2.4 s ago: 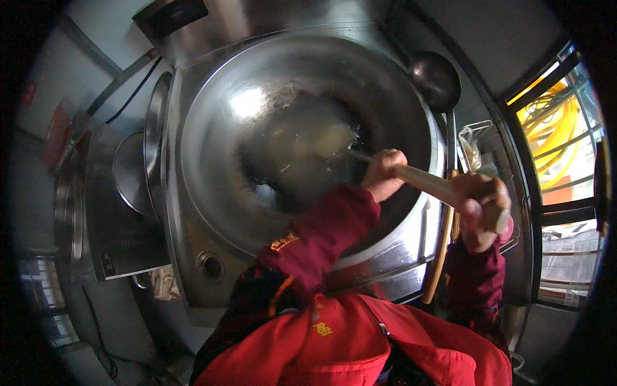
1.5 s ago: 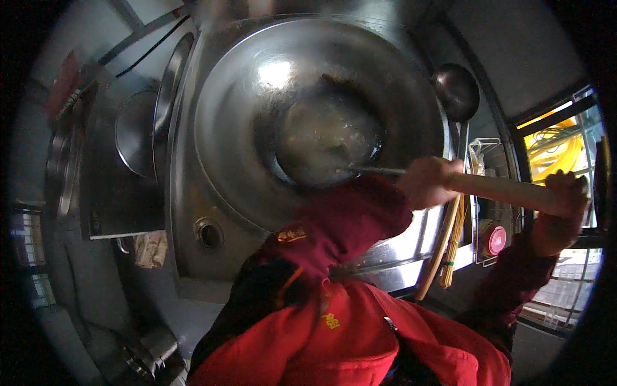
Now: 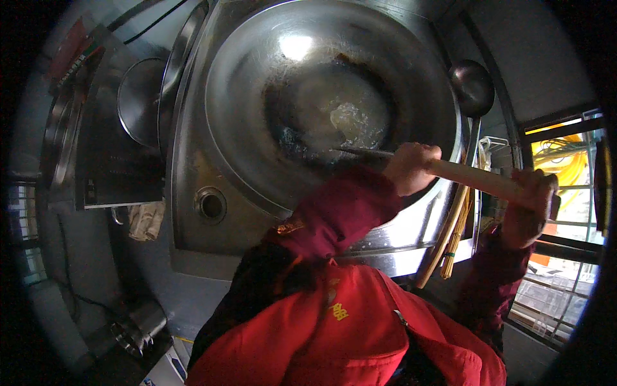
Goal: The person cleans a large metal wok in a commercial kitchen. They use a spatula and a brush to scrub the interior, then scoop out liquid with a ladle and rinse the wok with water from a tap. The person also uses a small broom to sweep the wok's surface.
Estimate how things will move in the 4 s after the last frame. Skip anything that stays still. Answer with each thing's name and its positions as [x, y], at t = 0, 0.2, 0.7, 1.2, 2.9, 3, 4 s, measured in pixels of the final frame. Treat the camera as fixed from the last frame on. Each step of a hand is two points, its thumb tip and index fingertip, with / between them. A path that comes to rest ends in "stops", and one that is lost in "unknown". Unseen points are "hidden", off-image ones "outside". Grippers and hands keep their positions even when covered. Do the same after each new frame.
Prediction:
metal spatula with wooden handle: [388, 155] [389, 163] [358, 149] [358, 148] [376, 157] [372, 154] [347, 137]
left hand: [438, 168]/[430, 165] [440, 172]/[433, 169] [408, 158]/[403, 156] [405, 160]/[400, 158] [423, 169]/[416, 166] [419, 166]/[412, 163] [394, 153]/[389, 151]
right hand: [547, 189]/[537, 189] [548, 182]/[538, 181] [525, 182]/[517, 184] [515, 183]/[506, 186] [521, 188]/[517, 190] [520, 185]/[514, 188] [496, 182]/[488, 183]

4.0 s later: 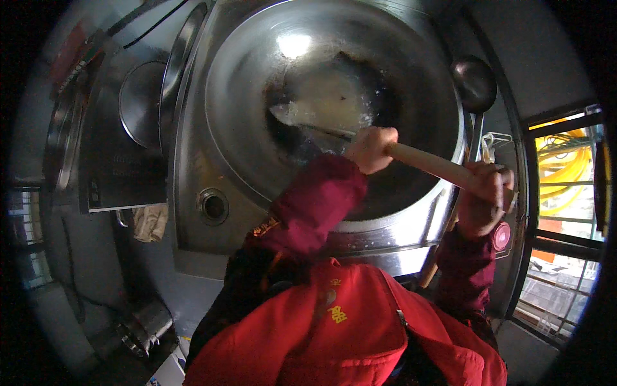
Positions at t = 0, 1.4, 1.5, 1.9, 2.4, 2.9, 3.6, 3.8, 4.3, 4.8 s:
metal spatula with wooden handle: [347, 136] [384, 163] [386, 162] [354, 180] [352, 183] [344, 173] [339, 163] [362, 195] [338, 166] [358, 185]
tan loofah scrubber: hidden hidden hidden hidden [427, 350] [427, 350] [427, 350] [427, 350] [432, 347] [451, 373]
left hand: [396, 151]/[390, 149] [393, 195]/[398, 183] [386, 201]/[388, 189] [335, 228]/[340, 219] [325, 217]/[333, 199] [327, 201]/[334, 172] [301, 169]/[298, 171] [313, 216]/[307, 224] [285, 199]/[276, 204] [324, 215]/[319, 217]
right hand: [499, 179]/[491, 181] [408, 268]/[424, 259] [376, 263]/[396, 251] [355, 279]/[368, 250] [380, 306]/[393, 292] [352, 328]/[360, 325] [421, 349]/[421, 349] [421, 334]/[417, 335] [427, 341]/[426, 336] [431, 370]/[433, 360]

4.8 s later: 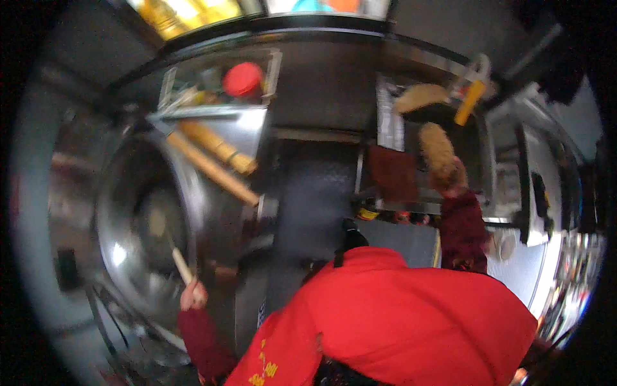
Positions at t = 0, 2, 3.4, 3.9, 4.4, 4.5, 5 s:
metal spatula with wooden handle: [174, 250] [197, 331] [191, 329] [186, 317] [179, 296] [180, 296] [183, 289]
tan loofah scrubber: [438, 152] [156, 189] [174, 242] [153, 214] [145, 210] [144, 211] [143, 219]
left hand: [191, 278]/[194, 281] [244, 347]/[244, 353] [236, 342]/[237, 350] [232, 351]/[233, 352] [216, 352]/[216, 352] [215, 351]/[214, 352] [207, 354]/[209, 353]
right hand: [455, 162]/[441, 155] [178, 178]/[174, 179] [207, 220]/[207, 217] [181, 195]/[187, 188] [181, 190]/[178, 182] [183, 191]/[177, 185] [185, 201]/[176, 199]

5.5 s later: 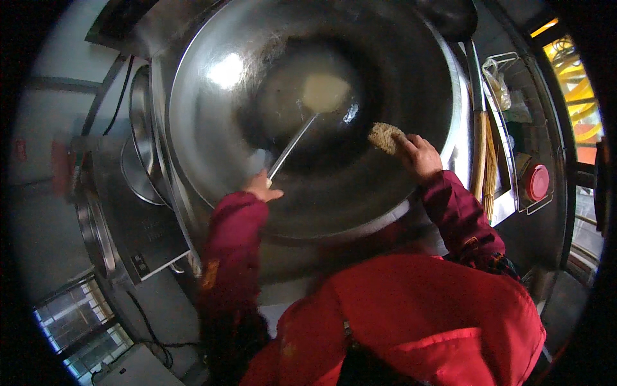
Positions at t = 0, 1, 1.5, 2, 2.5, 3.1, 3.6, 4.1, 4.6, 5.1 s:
metal spatula with wooden handle: [274, 172] [234, 188] [253, 185] [308, 133] [276, 127] [218, 173] [277, 122] [280, 141] [234, 194] [223, 201]
tan loofah scrubber: [389, 139] [400, 127] [399, 127] [399, 128] [399, 128] [398, 128] [399, 129] [399, 129] [349, 96] [381, 75]
left hand: [276, 192]/[261, 171] [220, 193]/[239, 177] [238, 190]/[259, 174] [293, 138]/[305, 124] [264, 141]/[272, 118] [200, 180]/[209, 168] [264, 132]/[269, 118] [279, 159]/[276, 137] [234, 227]/[222, 206] [234, 231]/[219, 217]
right hand: [404, 153]/[398, 136] [412, 153]/[415, 126] [411, 153]/[415, 127] [411, 154]/[415, 127] [410, 154]/[415, 129] [412, 154]/[415, 128] [413, 154]/[416, 129] [413, 154]/[415, 129] [358, 108]/[354, 92] [377, 89]/[373, 86]

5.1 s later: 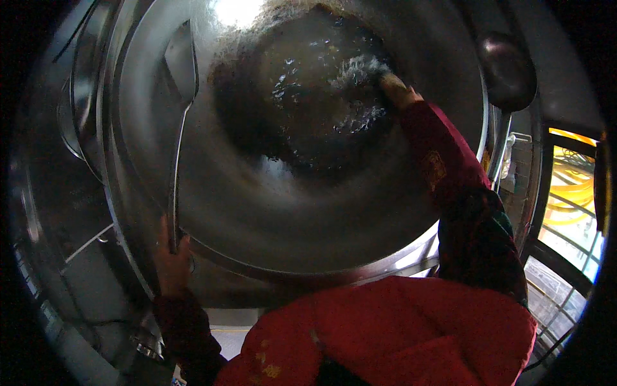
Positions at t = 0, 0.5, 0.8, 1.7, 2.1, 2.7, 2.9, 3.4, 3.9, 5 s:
metal spatula with wooden handle: [174, 193] [177, 187] [182, 186] [183, 209] [184, 193] [185, 189] [186, 187] [183, 183] [189, 180] [190, 183]
tan loofah scrubber: [394, 88] [278, 165] [316, 115] [237, 34] [260, 175] [304, 156] [269, 123] [256, 128] [277, 162] [324, 129]
left hand: [186, 240]/[167, 215] [186, 239]/[166, 214] [192, 240]/[171, 213] [188, 269]/[169, 245] [191, 250]/[170, 221] [193, 250]/[169, 220] [194, 253]/[171, 221] [192, 247]/[168, 215] stops
right hand: [384, 100]/[380, 95] [275, 180]/[273, 168] [317, 137]/[310, 119] [238, 48]/[233, 41] [281, 171]/[266, 168] [325, 159]/[308, 152] [283, 128]/[269, 118] [272, 135]/[262, 130] [292, 167]/[279, 157] [334, 133]/[320, 124]

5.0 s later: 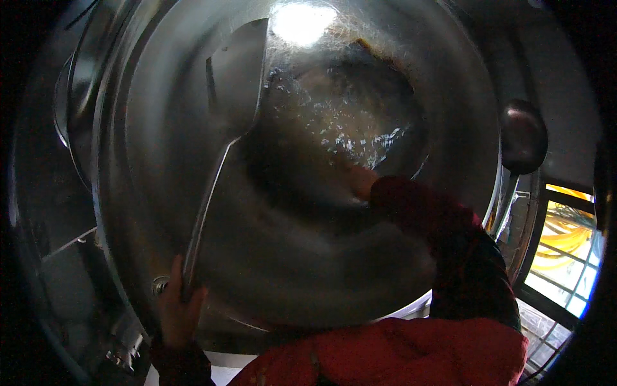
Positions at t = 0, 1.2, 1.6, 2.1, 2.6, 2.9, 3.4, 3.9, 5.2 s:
metal spatula with wooden handle: [201, 220] [194, 219] [198, 212] [194, 213] [192, 202] [198, 215] [175, 265] [165, 256] [121, 167]
tan loofah scrubber: [339, 171] [361, 182] [295, 182] [507, 116] [491, 160] [432, 211] [426, 244] [408, 280] [410, 287]
left hand: [202, 293]/[178, 257] [195, 299]/[174, 262] [201, 285]/[175, 252] [203, 270]/[177, 235] [196, 243]/[175, 214] [199, 253]/[176, 228] [186, 301]/[163, 286] [181, 294]/[153, 277] [133, 209]/[113, 189]
right hand: [349, 177]/[335, 165] [366, 188]/[358, 177] [304, 201]/[299, 188] [512, 158]/[496, 124] [505, 184]/[496, 162] [471, 212]/[453, 185] [428, 250]/[432, 234] [411, 286]/[416, 272] [398, 309]/[409, 298]

